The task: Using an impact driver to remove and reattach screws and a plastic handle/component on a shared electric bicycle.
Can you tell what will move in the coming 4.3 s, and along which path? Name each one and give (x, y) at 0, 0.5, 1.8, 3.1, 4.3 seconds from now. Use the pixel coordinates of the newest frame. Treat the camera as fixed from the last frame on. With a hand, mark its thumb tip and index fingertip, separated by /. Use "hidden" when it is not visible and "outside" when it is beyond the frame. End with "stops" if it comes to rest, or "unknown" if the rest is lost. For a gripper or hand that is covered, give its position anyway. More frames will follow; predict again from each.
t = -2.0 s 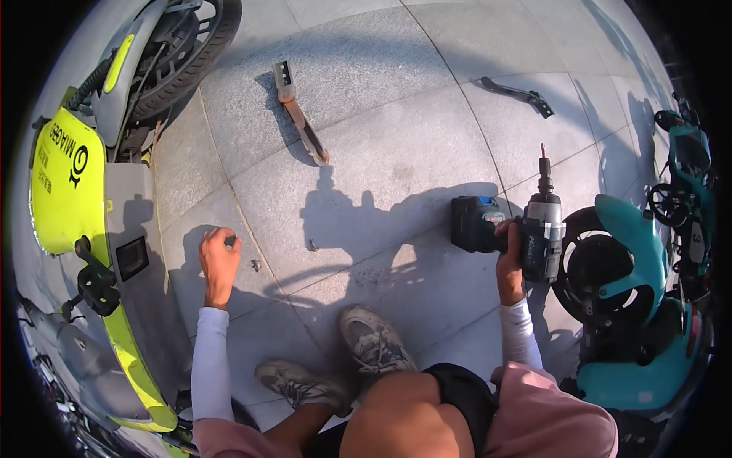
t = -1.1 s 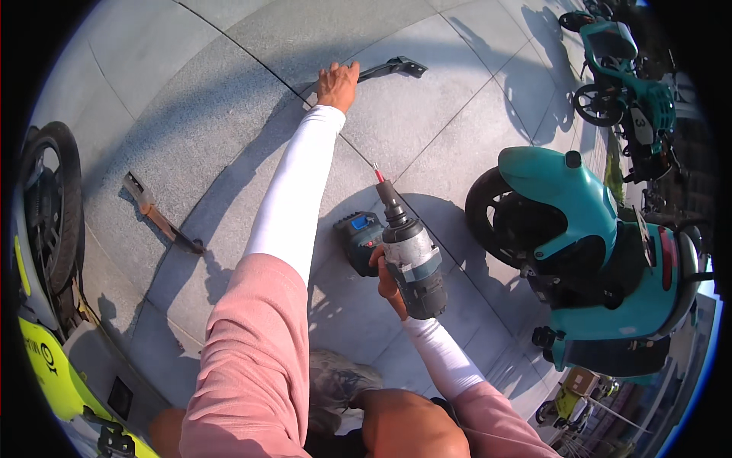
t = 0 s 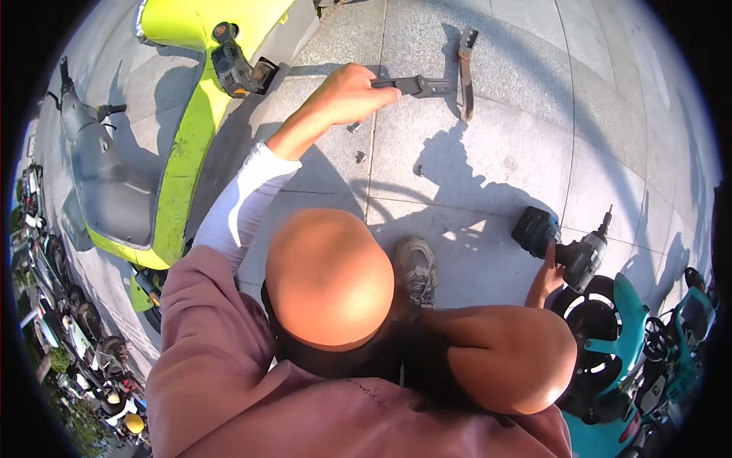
teal cordless impact driver: (581, 259) (575, 248) (575, 248) (498, 205) (428, 190)
black kickstand: (391, 86) (303, 122) (392, 133) (348, 119) (330, 127)
short metal bolt: (353, 126) (353, 126) (388, 152) (385, 126) (378, 127)
left hand: (396, 98)/(374, 106) (294, 156)/(279, 166) (304, 114)/(321, 143) (289, 98)/(313, 126) (273, 115)/(300, 145)
right hand: (539, 262)/(546, 258) (391, 168)/(392, 147) (392, 157)/(392, 149) (467, 217)/(467, 183) (400, 226)/(400, 210)

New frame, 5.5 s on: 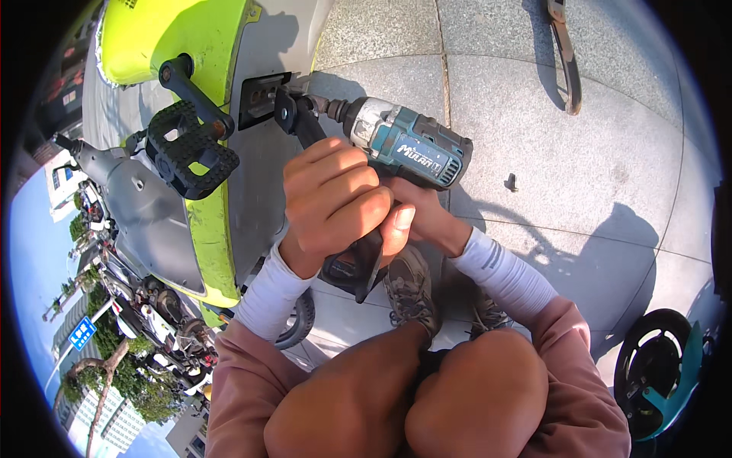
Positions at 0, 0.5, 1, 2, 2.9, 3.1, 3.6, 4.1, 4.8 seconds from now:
teal cordless impact driver: (406, 143) (376, 134) (367, 134) (362, 133) (565, 252) (567, 270) (514, 238) (483, 188) (434, 161)
black kickstand: (326, 166) (298, 174) (288, 175) (277, 174) (268, 180) stops
short metal bolt: hidden hidden hidden hidden (435, 168) (437, 173) (398, 154) (366, 141) (307, 125)
left hand: (401, 200)/(377, 200) (369, 201)/(344, 191) (352, 197)/(331, 184) (339, 175)/(328, 166) (434, 176)/(427, 171) (435, 172)/(431, 167) (383, 154)/(391, 145) (350, 140)/(359, 131) (299, 131)/(312, 121)
right hand: (376, 187)/(360, 174) (353, 187)/(339, 174) (346, 186)/(335, 174) (343, 183)/(335, 173) (535, 240)/(522, 217) (527, 255)/(516, 230) (480, 256)/(460, 236) (455, 232)/(436, 216) (404, 207)/(381, 195)

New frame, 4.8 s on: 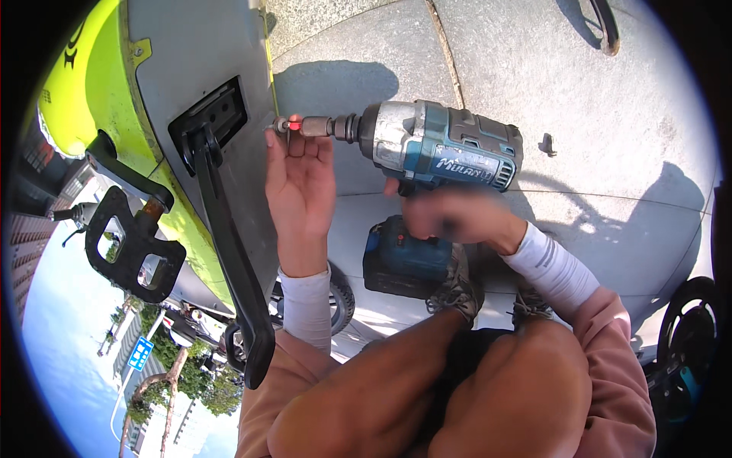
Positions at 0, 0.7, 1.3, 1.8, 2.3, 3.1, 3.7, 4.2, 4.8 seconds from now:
teal cordless impact driver: (444, 147) (368, 110) (362, 116) (354, 112) (448, 137) (655, 259) (607, 246) (583, 218) (417, 114)
short metal bolt: (281, 124) (220, 116) (224, 116) (219, 116) stops
short metal bolt: (548, 144) (548, 144) (548, 144) (548, 144) (548, 144) (546, 146) (508, 164) (445, 154) (261, 106)
left hand: (269, 139)/(281, 122) (215, 128)/(227, 108) (402, 240)/(354, 184) (398, 236)/(351, 182) (379, 272)/(338, 208) (551, 148)/(533, 140) (455, 139)/(468, 117) (426, 148)/(436, 132) (248, 117)/(263, 101)
right hand: (416, 206)/(387, 192) (357, 172)/(335, 165) (352, 175)/(338, 170) (342, 170)/(331, 166) (421, 199)/(388, 182) (627, 278)/(622, 250) (571, 284)/(550, 251) (548, 265)/(525, 232) (398, 175)/(368, 163)

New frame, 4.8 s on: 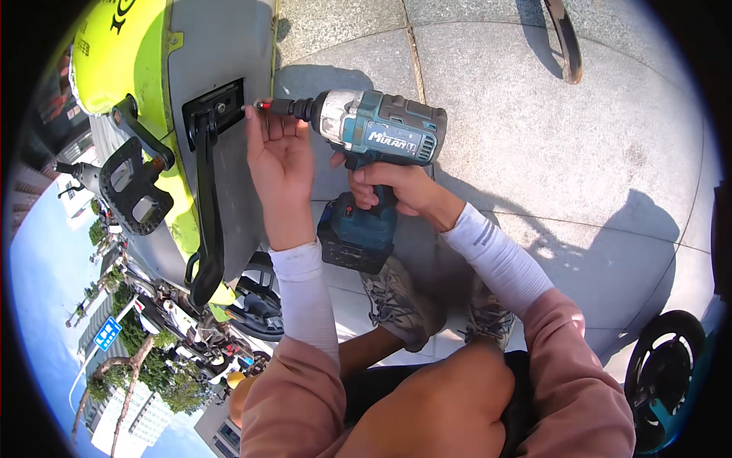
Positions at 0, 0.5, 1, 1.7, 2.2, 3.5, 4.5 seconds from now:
teal cordless impact driver: (381, 128) (351, 111) (341, 113) (336, 109) (333, 109) (332, 115) (333, 116)
short metal bolt: (256, 105) (243, 97) (236, 100) (234, 103) (235, 102) (232, 106) (240, 101)
left hand: (246, 113)/(260, 103) (232, 100)/(245, 92) (327, 171)/(286, 149) (371, 228)/(320, 190) (370, 224)/(322, 187) (360, 236)/(314, 200) (356, 246)/(311, 207)
right hand: (356, 177)/(335, 166) (332, 158)/(312, 149) (326, 161)/(309, 154) (321, 154)/(309, 152) (318, 155)/(310, 152) (309, 151)/(303, 155) (307, 154)/(299, 159)

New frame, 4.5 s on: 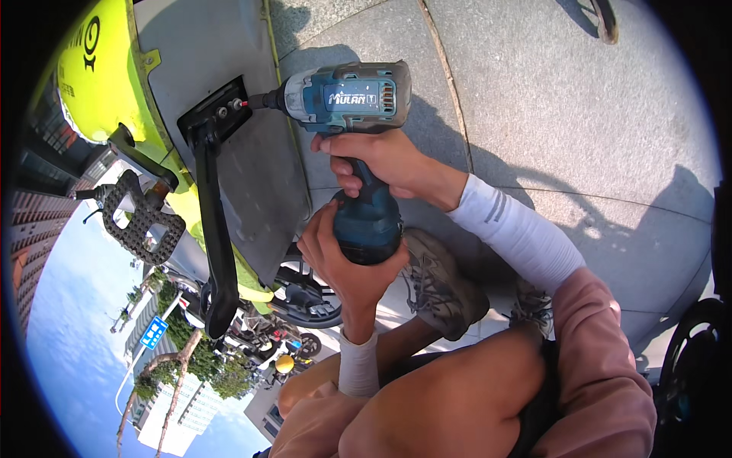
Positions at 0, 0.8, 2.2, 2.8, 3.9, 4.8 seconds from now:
teal cordless impact driver: (345, 100) (344, 100) (338, 118) (338, 110) (319, 117) (326, 125)
left hand: (390, 237)/(335, 202) (390, 232)/(334, 201) (383, 241)/(324, 210) (386, 235)/(332, 206) (372, 258)/(313, 220) (380, 254)/(322, 223)
right hand: (322, 147)/(315, 152) (324, 148)/(321, 151) (312, 173)/(303, 167) (315, 161)/(307, 159) (293, 168)/(297, 173) (303, 180)/(301, 172)

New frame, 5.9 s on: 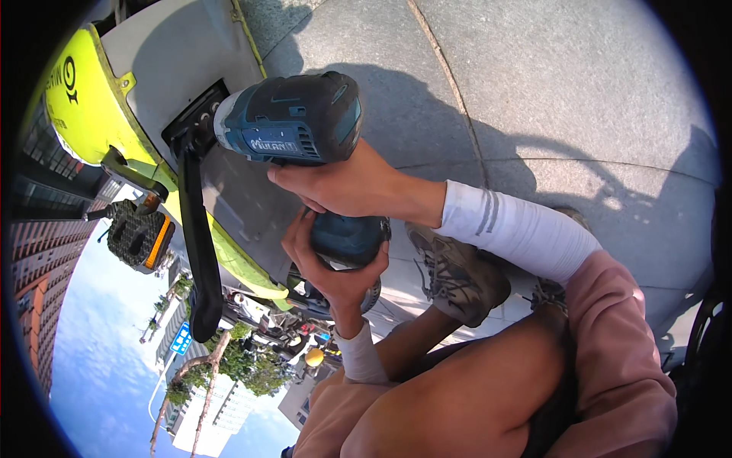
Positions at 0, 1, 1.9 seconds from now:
left hand: (381, 239)/(313, 211) (670, 199)/(643, 86) unknown

